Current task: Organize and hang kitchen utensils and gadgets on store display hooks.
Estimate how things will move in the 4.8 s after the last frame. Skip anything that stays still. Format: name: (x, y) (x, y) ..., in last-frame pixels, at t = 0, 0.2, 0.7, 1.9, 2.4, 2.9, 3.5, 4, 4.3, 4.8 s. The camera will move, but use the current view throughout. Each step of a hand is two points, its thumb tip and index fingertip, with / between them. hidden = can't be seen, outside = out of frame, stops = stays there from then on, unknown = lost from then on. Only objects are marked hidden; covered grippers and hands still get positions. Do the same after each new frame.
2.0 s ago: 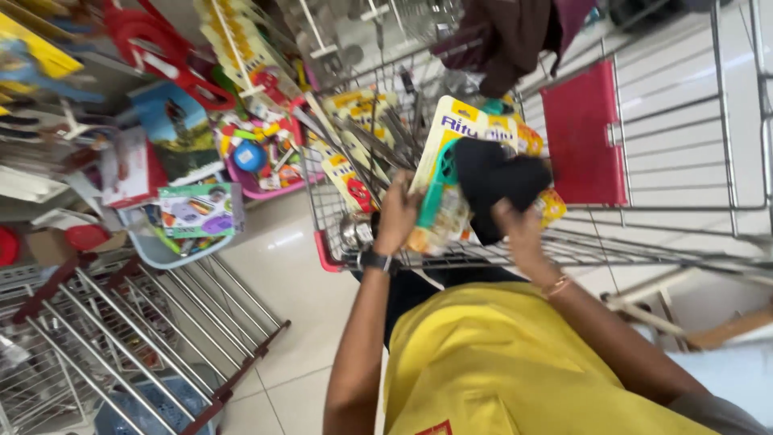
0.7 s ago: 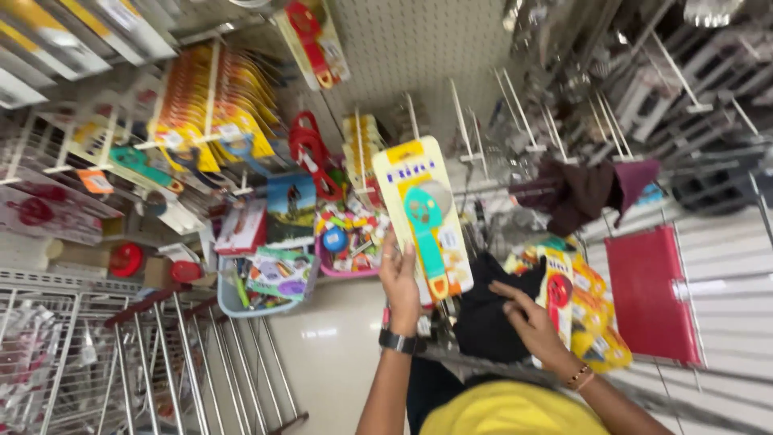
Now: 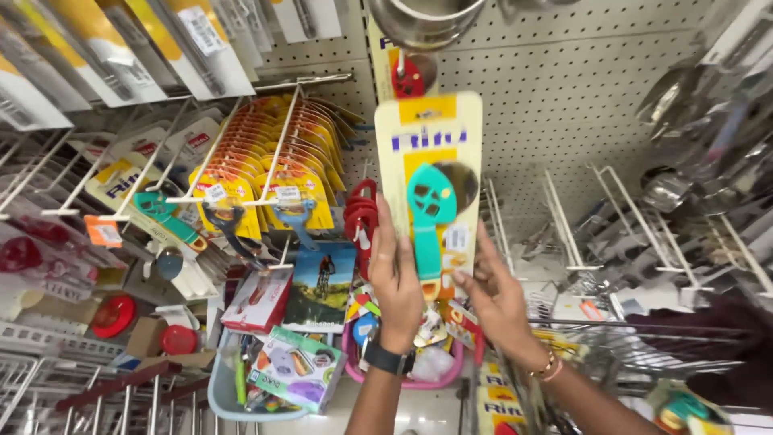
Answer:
teal pizza cutter in Ritu pack: (429, 193) (406, 145) (389, 124) hidden hidden hidden hidden hidden hidden (441, 119)
red pizza cutter in Ritu pack: outside outside outside outside outside outside outside outside outside (544, 388)
left hand: (404, 239)/(381, 201) (392, 194)/(374, 154) (387, 176)/(381, 131) outside outside outside outside outside outside (513, 434)/(493, 388)
right hand: (458, 276)/(481, 224) (441, 233)/(465, 185) (427, 208)/(453, 169) outside outside outside outside outside/(695, 424) outside/(772, 402) outside

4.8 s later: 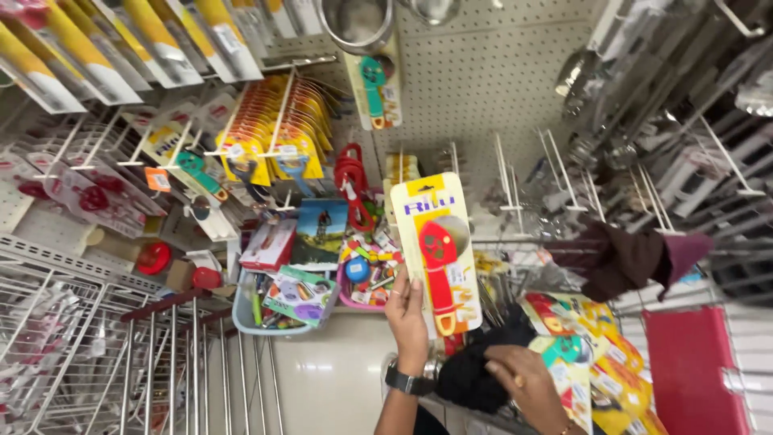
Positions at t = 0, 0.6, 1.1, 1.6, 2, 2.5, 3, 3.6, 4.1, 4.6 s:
red pizza cutter in Ritu pack: (437, 254) (368, 128) (370, 107) hidden hidden hidden hidden hidden (375, 98) (375, 98)
red pizza cutter in Ritu pack: (556, 315) (556, 315) (556, 315) (556, 315) (556, 315) (556, 315) (541, 319) (528, 317) (544, 316) (521, 316)
black cloth: (483, 366) hidden hidden (464, 309) (499, 341) (548, 373) (624, 375) (556, 293) (573, 286) (540, 267)
left hand: (418, 281)/(412, 260) (358, 152)/(337, 126) (358, 130)/(352, 97) (421, 225)/(417, 200) (486, 348)/(481, 315) (523, 312)/(519, 322) (532, 336)/(528, 330) (503, 346)/(513, 326) (527, 319)/(521, 303) (513, 318)/(515, 313)
right hand: (492, 369)/(489, 353) (400, 185)/(411, 155) (392, 150)/(401, 125) (440, 237)/(445, 211) (493, 365)/(501, 324) (563, 379)/(570, 363) (702, 390)/(672, 368) (543, 281)/(561, 265) (581, 275)/(594, 269) (555, 282)/(551, 259)

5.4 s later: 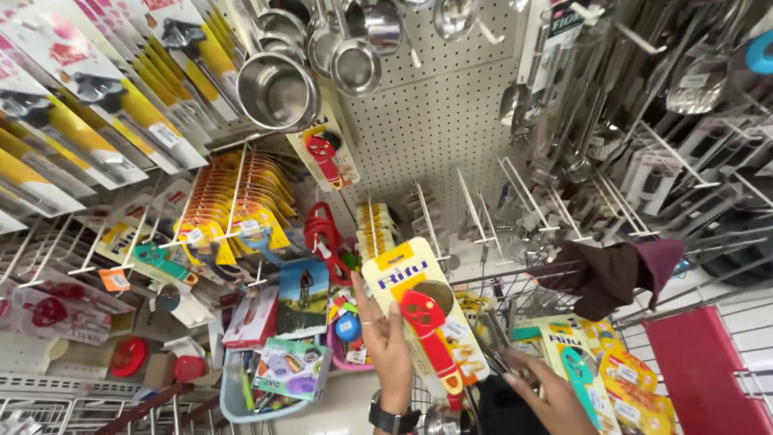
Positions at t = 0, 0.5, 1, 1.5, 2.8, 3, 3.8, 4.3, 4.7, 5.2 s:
red pizza cutter in Ritu pack: (425, 317) (339, 205) (334, 191) (317, 152) stops
teal pizza cutter in Ritu pack: (577, 375) (577, 375) (577, 375) (577, 375) (577, 375) (577, 375) (535, 348) (497, 325) (479, 340) (368, 272)
black cloth: (505, 408) (503, 391) (502, 373) (500, 353) (526, 408) (531, 411) (576, 305) (582, 294) (535, 372) (446, 366)
left hand: (395, 301)/(362, 272) (306, 185)/(289, 157) (300, 167)/(290, 136) (317, 164)/(300, 144) (539, 330)/(538, 326) (563, 346)/(550, 344) (520, 371)/(526, 350) (488, 346)/(479, 326) (453, 326)/(446, 306) (338, 260)/(308, 232)
right hand: (509, 380)/(509, 357) (374, 257)/(383, 221) (355, 236)/(366, 204) (386, 237)/(391, 208) outside/(506, 426) outside (539, 338)/(534, 313) (581, 280)/(569, 265) (522, 412)/(506, 342) (413, 342)/(410, 317)

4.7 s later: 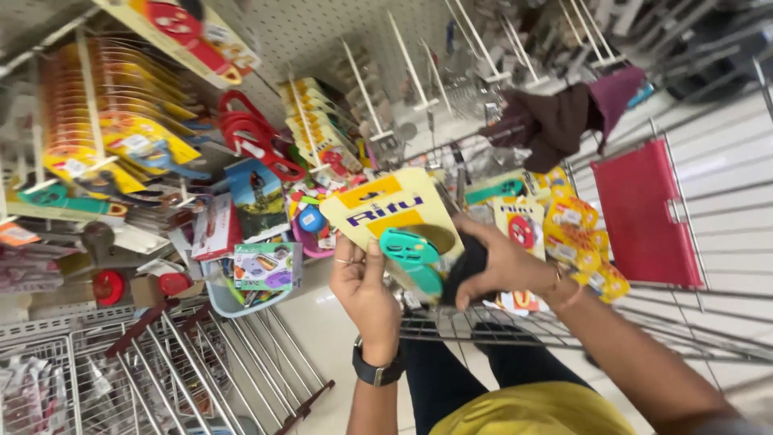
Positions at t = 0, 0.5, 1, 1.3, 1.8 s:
teal pizza cutter in Ritu pack: (407, 245) (266, 200) (163, 110) (163, 97) (178, 51)
black cloth: (465, 268) (367, 285) (229, 201) (227, 193) (246, 173)
left hand: (375, 239)/(366, 217) (213, 198)/(162, 170) (169, 81)/(72, 35) (156, 60)/(75, 11) (154, 14)/outside
right hand: (459, 299)/(444, 233) (345, 256)/(341, 228) (241, 165)/(243, 141) (233, 151)/(235, 129) (235, 90)/(242, 83)

